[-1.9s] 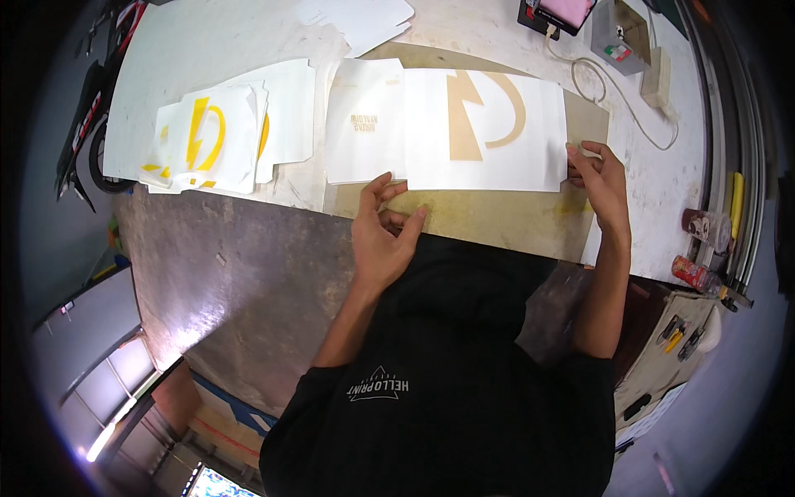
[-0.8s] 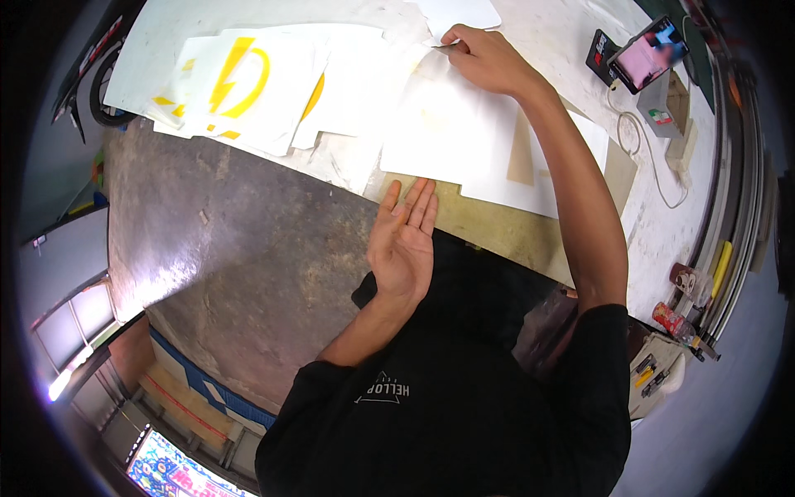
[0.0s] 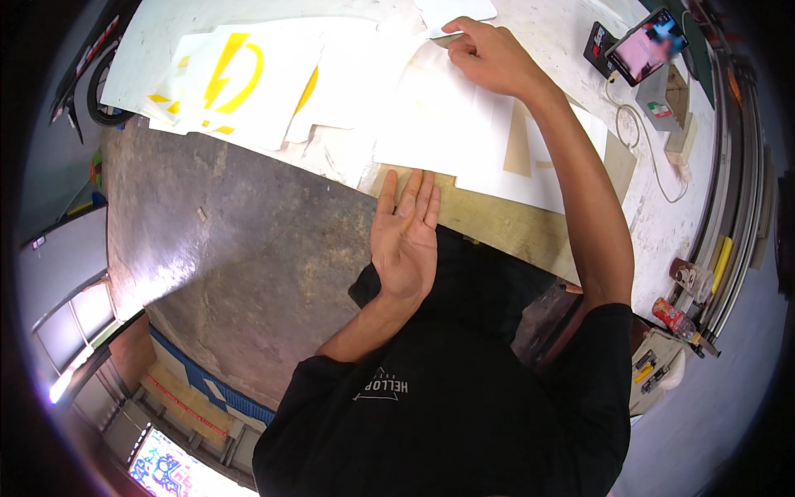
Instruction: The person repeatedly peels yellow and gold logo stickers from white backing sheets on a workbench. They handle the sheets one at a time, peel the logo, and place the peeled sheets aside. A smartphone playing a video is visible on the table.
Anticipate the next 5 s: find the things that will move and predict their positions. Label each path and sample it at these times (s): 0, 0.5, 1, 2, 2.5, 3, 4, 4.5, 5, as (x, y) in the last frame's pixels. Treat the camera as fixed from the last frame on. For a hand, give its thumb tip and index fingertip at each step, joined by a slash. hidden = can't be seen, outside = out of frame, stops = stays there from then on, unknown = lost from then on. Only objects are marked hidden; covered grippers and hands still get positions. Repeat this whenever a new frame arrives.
left hand: (400, 203)/(398, 169) (457, 220)/(436, 175) (466, 224)/(449, 178) (470, 231)/(454, 192) (472, 236)/(447, 190) (477, 238)/(448, 190) unknown
right hand: (455, 52)/(449, 31) (622, 178)/(624, 171) (608, 196)/(612, 191) (491, 76)/(499, 64) (489, 78)/(500, 66) (486, 78)/(501, 64) (484, 73)/(502, 62) (507, 73)/(519, 56) (608, 186)/(613, 186)

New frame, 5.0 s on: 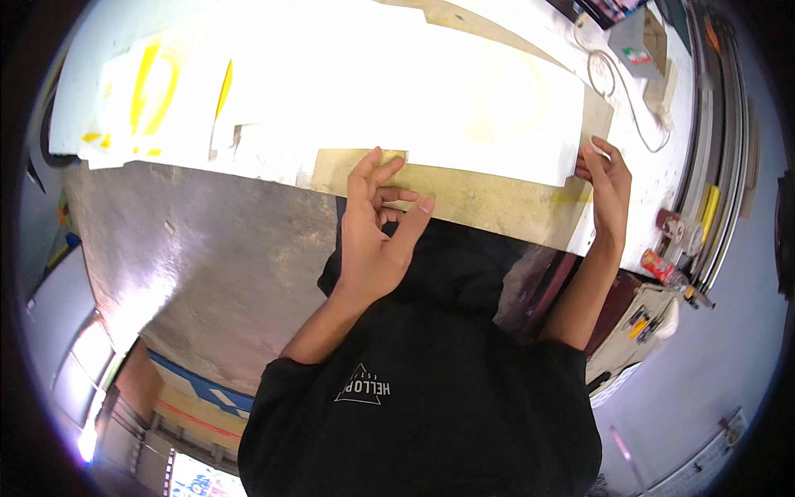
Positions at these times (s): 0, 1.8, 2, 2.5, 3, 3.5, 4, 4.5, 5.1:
white backing sheets with gold lightning logo: (450, 97) (501, 106) (502, 104) (507, 100) (508, 100) (507, 101) (511, 106) (459, 89) (476, 97)
left hand: (426, 203)/(381, 151) (562, 63)/(520, 39) (560, 65)/(518, 39) (563, 67)/(526, 28) (568, 72)/(534, 30) (573, 77)/(539, 30) (570, 85)/(544, 35) (556, 85)/(540, 45) (540, 81)/(537, 59)
right hand: (586, 142)/(591, 140) (549, 215)/(541, 190) (549, 212)/(541, 188) (547, 209)/(545, 183) (548, 206)/(544, 184) (548, 208)/(543, 185) (550, 209)/(551, 183) (546, 216)/(565, 202) (550, 151)/(560, 151)

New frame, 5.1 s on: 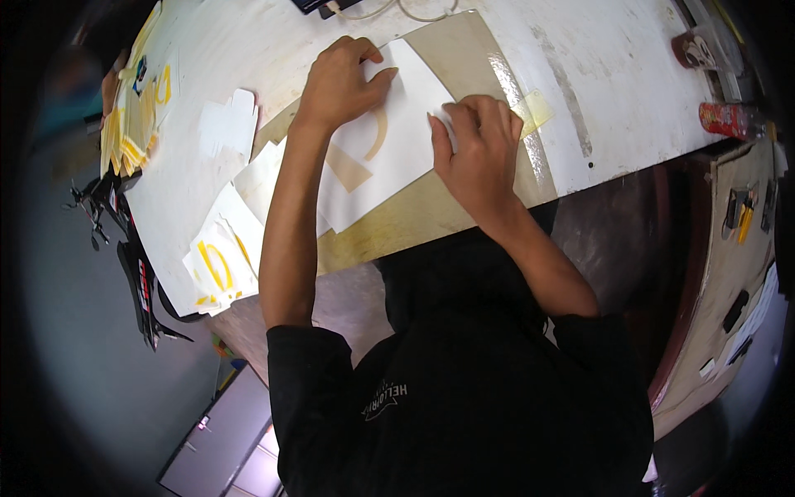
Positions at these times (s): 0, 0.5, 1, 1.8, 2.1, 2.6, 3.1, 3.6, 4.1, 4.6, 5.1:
left hand: (389, 74)/(373, 60) (321, 152)/(304, 145) (352, 236)/(341, 234) (351, 227)/(344, 222) (352, 232)/(346, 225) (359, 254)/(352, 236) (360, 253)/(348, 232) (366, 252)/(347, 232) (366, 258)/(343, 236) (374, 255)/(347, 239) (353, 236)/(342, 223)
right hand: (434, 127)/(445, 116) (443, 116)/(446, 104) (448, 106)/(457, 91) (451, 107)/(459, 88) (417, 105)/(420, 82) (296, 127)/(287, 121) (293, 130)/(293, 119) (298, 127)/(294, 115) (296, 129)/(290, 115) (306, 95)/(302, 68) (478, 154)/(461, 121)

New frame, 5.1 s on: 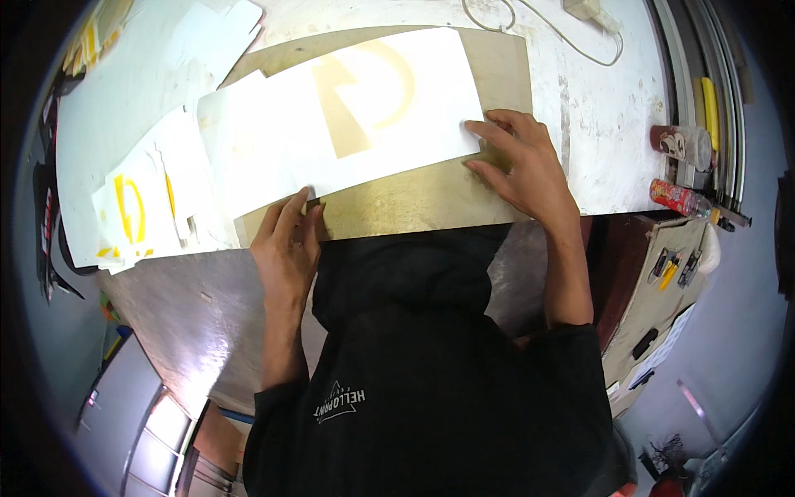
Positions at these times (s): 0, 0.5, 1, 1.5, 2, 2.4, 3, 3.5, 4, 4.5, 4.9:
white backing sheets with gold lightning logo: (333, 121) (332, 120) (331, 119) (333, 118) (331, 110) (330, 107) (329, 107) (329, 102) (332, 100) (332, 96) (327, 102)
translucent yellow plastic scraper: hidden hidden hidden hidden (515, 152) (561, 129) stops
left hand: (314, 208)/(307, 191) (301, 211)/(310, 193) (301, 215)/(308, 191) (341, 175)/(332, 163) (378, 149)/(371, 130) (378, 149)/(367, 126) (373, 148)/(365, 126) (368, 148)/(360, 125) (361, 146)/(354, 125) stops
right hand: (477, 161)/(475, 127) (471, 160)/(467, 134) (475, 159)/(470, 132) (477, 157)/(470, 131) (501, 172)/(506, 150) (500, 128)/(501, 124) (482, 133)/(497, 137) (487, 131)/(495, 128) (478, 134)/(502, 136) (466, 121)/(460, 121) (455, 110)/(461, 117)

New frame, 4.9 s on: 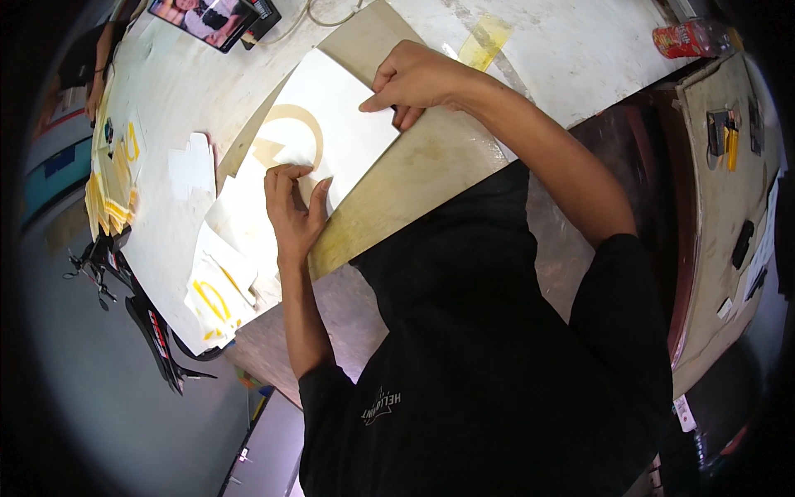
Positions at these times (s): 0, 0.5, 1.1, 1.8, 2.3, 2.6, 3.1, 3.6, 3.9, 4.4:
white backing sheets with gold lightning logo: (276, 171) (300, 168) (337, 172) (334, 170) (329, 168) stops
left hand: (325, 180)/(308, 172) (352, 187)/(335, 173) (373, 231)/(357, 208) (411, 180)/(375, 125) unknown
right hand: (362, 111)/(384, 107) (409, 124)/(426, 122) (462, 127)/(475, 127) (460, 126)/(479, 132) (453, 134)/(469, 132) (452, 136)/(470, 134) (454, 138)/(473, 136) (450, 142)/(474, 137) (450, 153)/(458, 141) (424, 194)/(419, 173)

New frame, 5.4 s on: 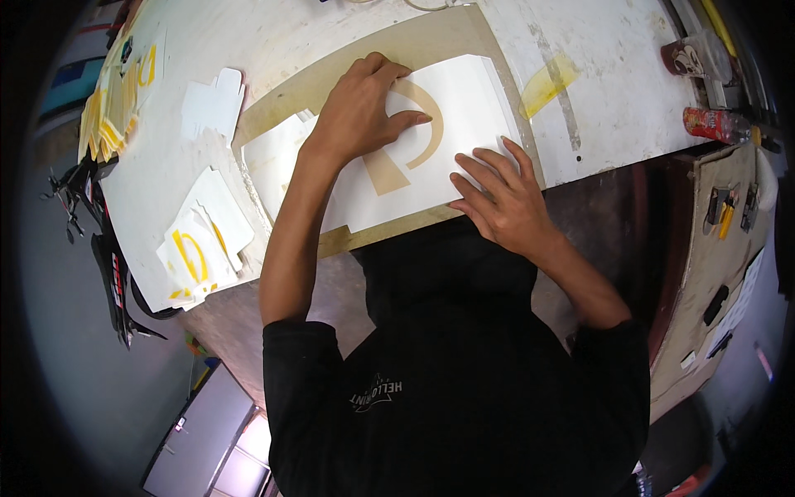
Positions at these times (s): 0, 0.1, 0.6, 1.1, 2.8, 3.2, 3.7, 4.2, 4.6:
translucent yellow plastic scraper: (548, 83) (548, 83) (548, 83) (525, 198) (494, 206) (494, 195) (497, 195) stops
left hand: (418, 116)/(401, 72) (420, 114)/(403, 72) (452, 86)/(428, 64) (465, 71)/(432, 62) (481, 68)/(438, 65) (487, 58)/(437, 66) (494, 57)/(447, 53) stops
right hand: (457, 205)/(459, 180) (459, 205)/(459, 180) (561, 95)/(546, 65) (533, 204)/(531, 204) (521, 212)/(518, 210) (522, 189)/(516, 187) (529, 196)/(524, 193) (532, 197)/(526, 193) (530, 187)/(528, 183)

